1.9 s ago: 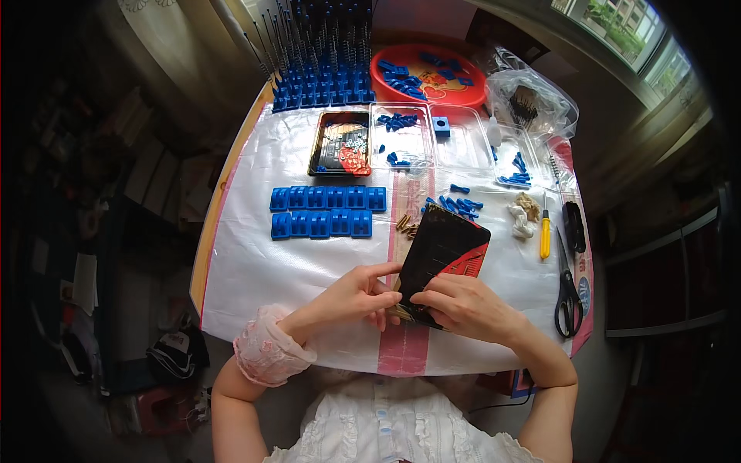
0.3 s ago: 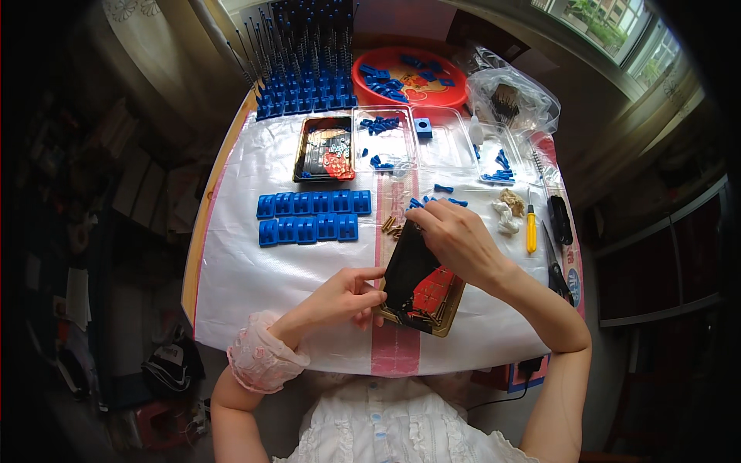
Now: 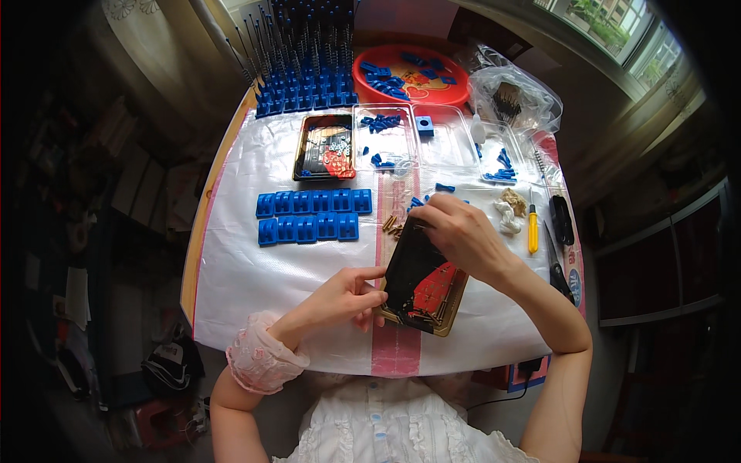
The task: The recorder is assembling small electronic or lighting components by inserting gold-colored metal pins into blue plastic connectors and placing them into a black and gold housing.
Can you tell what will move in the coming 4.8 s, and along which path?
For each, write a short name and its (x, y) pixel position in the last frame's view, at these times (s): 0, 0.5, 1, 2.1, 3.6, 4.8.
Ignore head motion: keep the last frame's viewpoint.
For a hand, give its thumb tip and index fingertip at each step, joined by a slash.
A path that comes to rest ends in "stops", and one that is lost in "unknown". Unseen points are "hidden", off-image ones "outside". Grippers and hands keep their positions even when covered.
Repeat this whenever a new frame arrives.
right hand: (434, 228)/(421, 212) (452, 295)/(445, 286) (433, 311)/(430, 304) (428, 309)/(426, 296) (436, 315)/(433, 305) (438, 242)/(440, 234)

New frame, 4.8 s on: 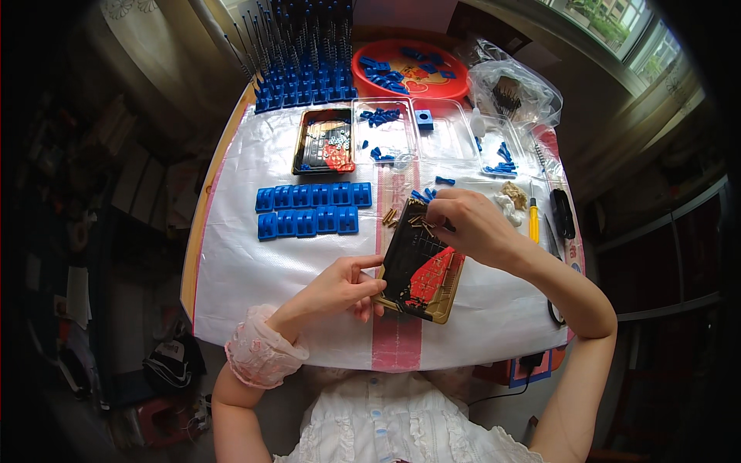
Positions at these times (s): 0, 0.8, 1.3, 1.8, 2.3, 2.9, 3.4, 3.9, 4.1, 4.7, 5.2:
black and gold tray of brass pins: (423, 262) (423, 259) (414, 240) (308, 196) (257, 150) (268, 148) (257, 151) (300, 166) hidden hidden hidden
black and red tray of small silver washers: (325, 141) (325, 141) (325, 141) (325, 141) (325, 141) (320, 138) (311, 130) (306, 129) (316, 136) (324, 141) (326, 140)
left hand: (384, 282)/(391, 258) (382, 280)/(395, 260) (380, 274)/(391, 253) (268, 231)/(276, 204) (233, 173)/(236, 161) (239, 165)/(241, 160) (227, 163)/(230, 158) (284, 156)/(286, 151) (290, 150)/(295, 154) (302, 149)/(299, 156) (289, 154)/(281, 149)
right hand: (438, 234)/(440, 227) (455, 217)/(458, 210) (479, 226)/(484, 223) (468, 224)/(471, 222) (384, 194)/(388, 191) (333, 172)/(338, 170) (328, 162)/(328, 160) (319, 158)/(320, 151) (329, 164)/(329, 159) (352, 166)/(353, 159) (432, 252)/(432, 247)

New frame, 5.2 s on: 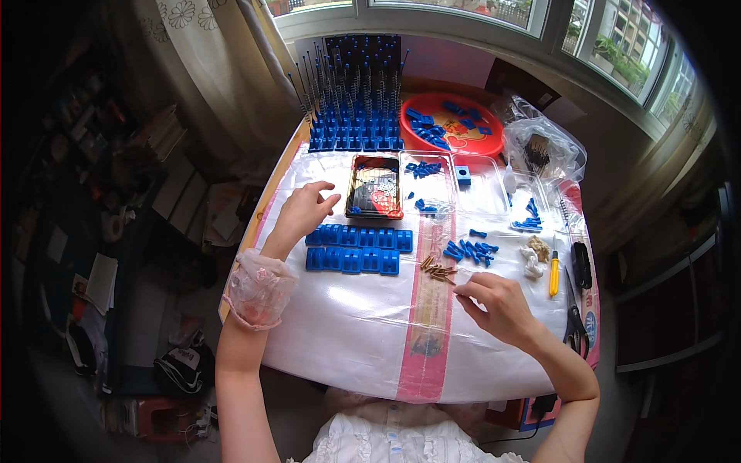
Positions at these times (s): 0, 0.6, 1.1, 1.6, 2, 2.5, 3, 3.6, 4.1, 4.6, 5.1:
left hand: (339, 195)/(331, 189) (351, 196)/(345, 180) (346, 194)/(330, 171) (363, 241)/(362, 222) (395, 262)/(384, 276) (351, 223)/(355, 219) (352, 172)/(356, 170) (357, 172)/(357, 175) (357, 173)/(358, 175) (356, 175)/(358, 175) (359, 171)/(362, 169)

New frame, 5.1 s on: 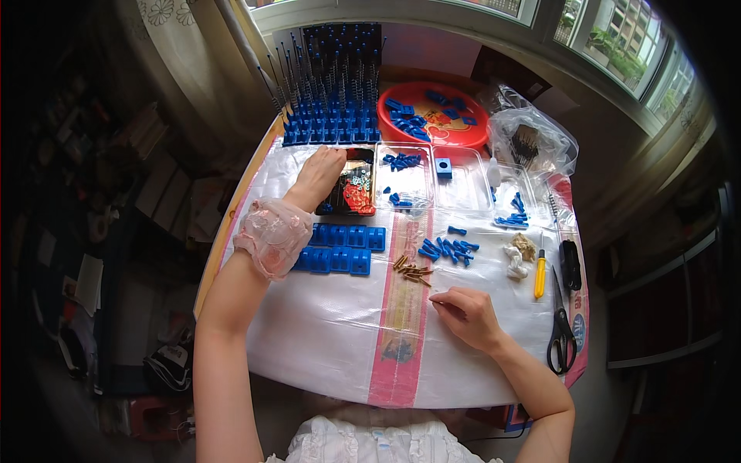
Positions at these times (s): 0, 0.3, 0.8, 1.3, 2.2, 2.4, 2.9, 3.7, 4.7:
left hand: (334, 165)/(337, 162) (336, 167)/(335, 168) (336, 168)/(338, 169) (392, 287)/(396, 278) (339, 170)/(342, 170) (337, 174)/(339, 174) (338, 182)/(338, 180) (345, 191)/(348, 189) (356, 189)/(355, 185)

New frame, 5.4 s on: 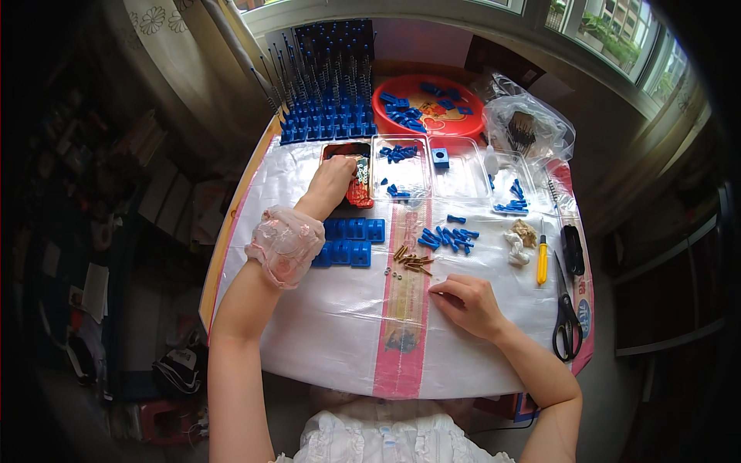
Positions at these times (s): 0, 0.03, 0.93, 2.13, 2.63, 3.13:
left hand: (350, 173)/(350, 172) (349, 172)/(349, 171) (388, 264)/(395, 258) (346, 166)/(347, 166) (344, 170)/(348, 167) (340, 173)/(347, 168)

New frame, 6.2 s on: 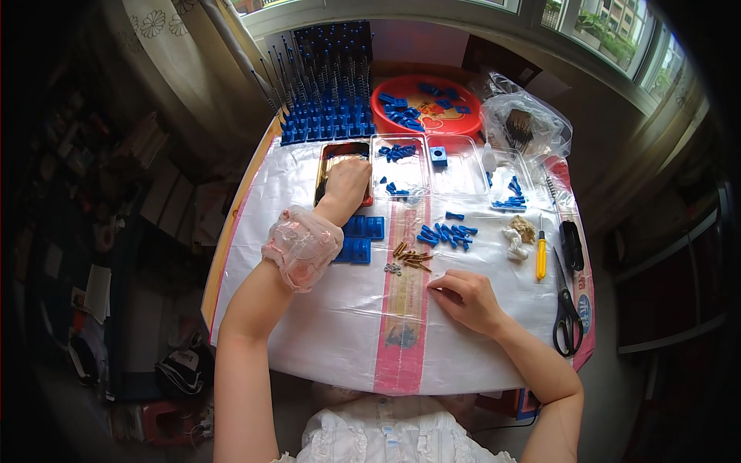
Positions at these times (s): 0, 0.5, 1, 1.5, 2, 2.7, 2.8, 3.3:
left hand: (359, 175)/(361, 175) (355, 171)/(355, 169) (389, 263)/(391, 257) (380, 253)/(390, 250) (385, 267)/(388, 260) (390, 268)/(392, 262) (393, 270)/(395, 262) (344, 167)/(345, 163)

